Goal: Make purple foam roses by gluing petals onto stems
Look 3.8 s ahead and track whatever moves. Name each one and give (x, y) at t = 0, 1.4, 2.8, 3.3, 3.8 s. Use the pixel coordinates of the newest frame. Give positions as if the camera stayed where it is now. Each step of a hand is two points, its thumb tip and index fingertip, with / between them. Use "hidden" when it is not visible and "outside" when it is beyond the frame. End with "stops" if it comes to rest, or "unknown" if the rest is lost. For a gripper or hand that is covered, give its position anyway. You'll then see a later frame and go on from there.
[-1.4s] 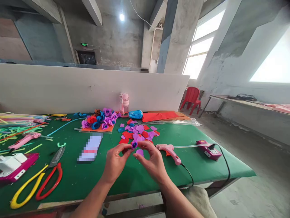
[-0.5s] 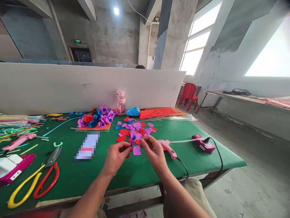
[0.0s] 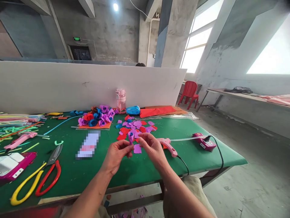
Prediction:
left hand: (135, 145)/(133, 147) (137, 146)/(138, 148) (135, 144)/(137, 145) stops
right hand: (140, 138)/(138, 137) (152, 138)/(152, 143) (140, 144)/(141, 149) stops

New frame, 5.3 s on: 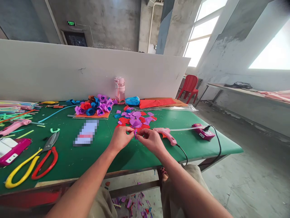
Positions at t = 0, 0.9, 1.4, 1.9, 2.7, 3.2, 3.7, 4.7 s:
purple foam petal: (136, 133) (137, 135) (137, 135) (139, 140) (130, 136) (137, 147) stops
pink hot glue gun with long glue stick: (166, 134) (166, 134) (166, 134) (166, 134) (166, 134) (164, 134) (164, 132) (145, 144)
left hand: (133, 133)/(136, 134) (134, 134)/(137, 135) (130, 130)/(131, 130) (141, 135)/(136, 137) (132, 132)/(128, 133) (139, 143)/(137, 144) (136, 143)/(136, 144) (134, 143)/(136, 145)
right hand: (137, 136)/(137, 138) (138, 138)/(137, 139) (143, 138)/(142, 139) (143, 141)/(144, 140) (157, 122)/(155, 122) (166, 138)/(170, 140) (169, 130)/(163, 136) (151, 148)/(154, 153)

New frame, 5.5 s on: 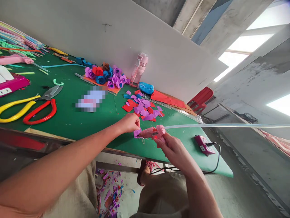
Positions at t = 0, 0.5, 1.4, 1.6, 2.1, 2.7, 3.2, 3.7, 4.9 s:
purple foam petal: (137, 133) (138, 133) (138, 133) (138, 133) (138, 133) (138, 134) (143, 128) (150, 134) (168, 112)
pink hot glue gun with long glue stick: (154, 133) (156, 133) (157, 133) (157, 133) (161, 133) (162, 132) (171, 129) (170, 134) (170, 134)
left hand: (137, 128)/(138, 130) (137, 128)/(138, 130) (137, 129)/(138, 131) (137, 129)/(138, 131) (138, 129)/(138, 131) (138, 129)/(138, 131) (146, 125)/(141, 123) (154, 128)/(150, 129) (158, 119)/(155, 120)
right hand: (156, 138)/(159, 146) (158, 138)/(159, 144) (159, 140)/(162, 147) (158, 139)/(160, 145) (163, 139)/(163, 144) (163, 137)/(166, 146) (173, 129)/(172, 138) (155, 131)/(150, 138) (174, 113)/(166, 121)

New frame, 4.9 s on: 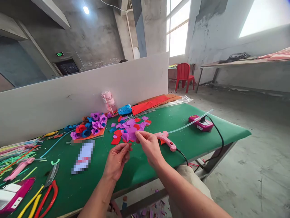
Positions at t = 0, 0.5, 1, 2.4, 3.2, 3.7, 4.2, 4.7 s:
purple foam rose bud on wire stem: (126, 135) (128, 136) (128, 136) (127, 137) (123, 138) (123, 138) (121, 141) (122, 141)
purple foam petal: (133, 134) (133, 136) (133, 136) (132, 138) (128, 137) (127, 137) (124, 141) (124, 141)
left hand: (130, 145)/(131, 145) (132, 146)/(133, 146) (133, 146)/(133, 146) (133, 147)/(134, 146) (129, 146)/(131, 146) (128, 146)/(132, 145) (123, 146)/(125, 144) (124, 146)/(125, 146)
right hand: (136, 132)/(136, 142) (137, 133)/(136, 143) (137, 134)/(139, 144) (135, 137)/(134, 143) (127, 145)/(126, 146) (124, 145)/(125, 144) (122, 149)/(126, 141) (122, 150)/(127, 142)

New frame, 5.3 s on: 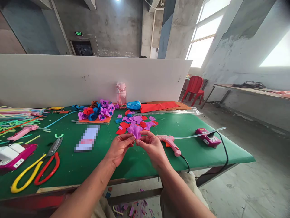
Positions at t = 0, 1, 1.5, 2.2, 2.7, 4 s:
left hand: (136, 137)/(136, 137) (135, 135)/(135, 134) (135, 135)/(135, 134) (133, 133)/(132, 135) (133, 134)/(130, 134) (138, 139)/(136, 137)
right hand: (135, 140)/(139, 134) (134, 140)/(137, 135) (136, 136)/(136, 136) (136, 138)/(133, 136) (135, 142)/(130, 135) (143, 135)/(143, 133)

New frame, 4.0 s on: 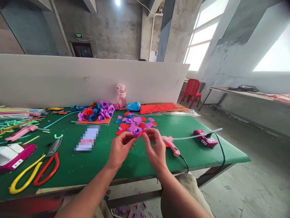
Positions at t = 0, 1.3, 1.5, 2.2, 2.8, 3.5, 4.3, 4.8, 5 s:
purple foam rose bud on wire stem: (137, 133) (132, 137) (137, 135) (128, 132) (134, 134) (124, 130) (120, 130) stops
purple foam petal: (139, 133) (133, 138) (137, 135) (128, 132) (134, 134) (124, 130) (120, 130) stops
pink hot glue gun with long glue stick: (169, 142) (169, 142) (169, 142) (169, 142) (169, 143) (155, 135) (143, 135) stops
left hand: (139, 139)/(137, 138) (136, 139)/(135, 139) (134, 140)/(135, 137) (133, 139)/(133, 137) (138, 142)/(137, 141) (128, 137)/(129, 136) (124, 135)/(123, 135) stops
right hand: (144, 136)/(144, 133) (133, 148)/(132, 149) (140, 145)/(137, 145) (138, 142)/(135, 143) (174, 142)/(178, 151) (161, 141)/(155, 140) (145, 141)/(143, 140) (142, 142)/(141, 145) (142, 142)/(142, 146)

